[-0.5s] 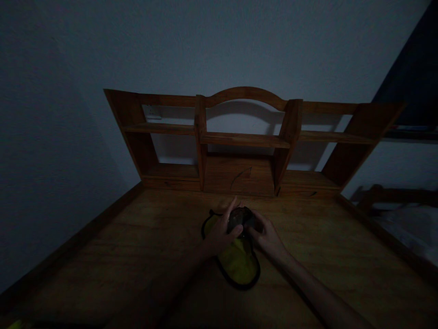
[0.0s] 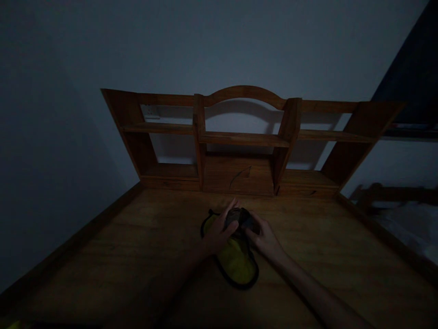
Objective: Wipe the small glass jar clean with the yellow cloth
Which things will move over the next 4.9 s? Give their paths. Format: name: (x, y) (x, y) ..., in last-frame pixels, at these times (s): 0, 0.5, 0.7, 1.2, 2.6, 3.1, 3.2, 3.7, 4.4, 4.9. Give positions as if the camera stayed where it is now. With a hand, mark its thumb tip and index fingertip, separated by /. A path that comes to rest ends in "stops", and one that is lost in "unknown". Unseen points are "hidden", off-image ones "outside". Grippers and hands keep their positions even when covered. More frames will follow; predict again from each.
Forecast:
small glass jar: (235, 221) (236, 222) (237, 227) (239, 221) (240, 223) (239, 225) (240, 226) (243, 225) stops
yellow cloth with dark edging: (235, 255) (235, 255) (235, 257) (236, 254) (241, 256) (247, 250) (248, 251) (248, 255) stops
left hand: (237, 222)/(235, 200) (237, 221)/(237, 202) (237, 221)/(240, 205) (249, 236)/(242, 204) (246, 242)/(238, 206) (244, 244)/(239, 209) (245, 247)/(240, 211) (251, 245)/(241, 203) (250, 247)/(243, 206) (248, 252)/(243, 208)
right hand: (246, 228)/(241, 212) (244, 228)/(241, 214) (244, 227)/(240, 215) (247, 217)/(243, 221) (254, 220)/(246, 215) (250, 221)/(247, 209) stops

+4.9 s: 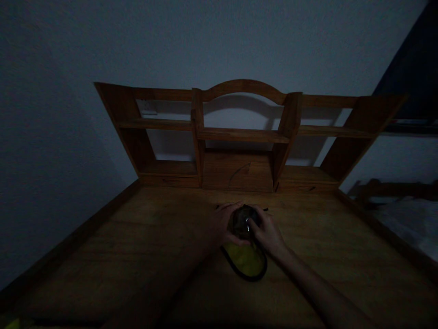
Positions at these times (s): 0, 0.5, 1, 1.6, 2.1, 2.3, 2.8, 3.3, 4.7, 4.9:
small glass jar: (243, 222) (243, 222) (241, 221) (242, 219) (241, 221) (241, 222) (239, 221) (240, 218) (234, 210) (238, 213)
left hand: (248, 247)/(242, 205) (249, 244)/(244, 204) (242, 228)/(239, 198) (251, 237)/(241, 203) (249, 241)/(242, 205) (250, 243)/(242, 205) (247, 236)/(241, 205) (248, 234)/(243, 204) (242, 222)/(231, 195) (245, 226)/(235, 197)

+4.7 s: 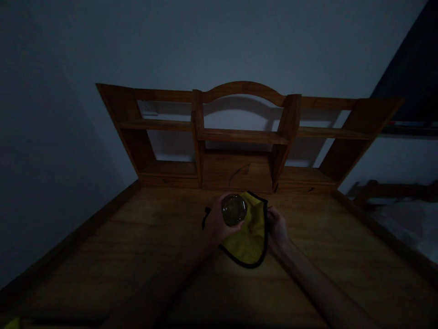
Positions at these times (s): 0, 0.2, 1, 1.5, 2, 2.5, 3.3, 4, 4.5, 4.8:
small glass jar: (233, 210) (238, 214) (244, 218) (244, 219) (245, 219) (244, 218) (237, 213) stops
left hand: (242, 222)/(230, 195) (244, 226)/(235, 198) (247, 232)/(241, 202) (250, 234)/(243, 204) (250, 236)/(245, 205) (249, 232)/(242, 202) (245, 226)/(235, 198) (243, 221)/(231, 195) stops

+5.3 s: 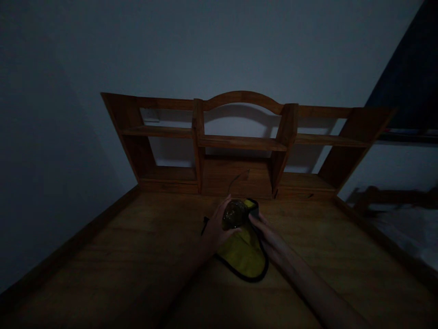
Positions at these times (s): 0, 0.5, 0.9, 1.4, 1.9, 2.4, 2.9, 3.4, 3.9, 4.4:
small glass jar: (235, 215) (237, 219) (235, 219) (235, 218) (234, 217) (235, 218) (234, 220) (239, 231) (239, 233) (238, 229)
yellow cloth with dark edging: (244, 247) (245, 249) (245, 248) (245, 248) (245, 247) (246, 248) (246, 250) (248, 255) stops
left hand: (241, 229)/(231, 200) (244, 233)/(235, 204) (242, 230)/(233, 203) (239, 228)/(233, 203) (235, 226)/(232, 202) (235, 227)/(235, 204) (237, 229)/(233, 204) (243, 243)/(242, 213) (246, 245)/(242, 213) (247, 243)/(240, 211)
right hand: (251, 216)/(247, 207) (251, 215)/(244, 209) (250, 216)/(244, 211) (250, 216)/(245, 209) (248, 219)/(246, 210) (248, 220)/(248, 212) (246, 221)/(247, 212) (244, 226)/(243, 216) (249, 226)/(243, 214) (251, 225)/(245, 213)

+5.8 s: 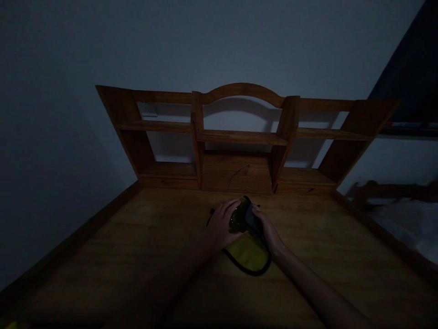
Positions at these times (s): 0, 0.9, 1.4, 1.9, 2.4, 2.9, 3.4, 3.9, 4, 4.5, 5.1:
small glass jar: (240, 218) (240, 222) (240, 220) (238, 217) (234, 216) (234, 215) (239, 223) (243, 228) (242, 225) (236, 218) (242, 225)
yellow cloth with dark edging: (248, 245) (244, 246) (242, 248) (239, 244) (239, 246) (240, 244) (241, 246) (245, 250) (244, 249) (234, 244) (241, 245)
left hand: (245, 231)/(241, 204) (250, 240)/(243, 204) (250, 239)/(240, 203) (248, 234)/(235, 201) (241, 230)/(230, 203) (242, 231)/(228, 202) (247, 234)/(242, 205) (250, 240)/(247, 211) (250, 239)/(244, 209) (243, 228)/(234, 202) (248, 237)/(248, 207)
right hand: (254, 210)/(246, 201) (250, 215)/(254, 195) (254, 209)/(256, 197) (252, 209)/(246, 203) (244, 222)/(245, 205) (248, 214)/(246, 205) (246, 215)/(244, 204) (248, 217)/(246, 220) (250, 214)/(249, 223) (247, 218)/(241, 211) (249, 220)/(243, 209)

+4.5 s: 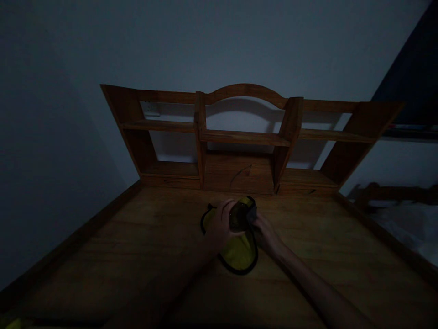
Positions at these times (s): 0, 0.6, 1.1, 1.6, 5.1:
small glass jar: (239, 218) (245, 225) (245, 223) (242, 221) (243, 218)
yellow cloth with dark edging: (237, 244) (244, 245) (246, 242) (246, 238) (246, 243)
left hand: (245, 228)/(237, 202) (251, 237)/(250, 207) (243, 240)/(246, 206) (244, 232)/(242, 206) (243, 230)/(241, 198)
right hand: (249, 218)/(243, 211) (251, 221)/(245, 209) (255, 216)/(251, 207) (248, 215)/(248, 207) (252, 221)/(250, 224)

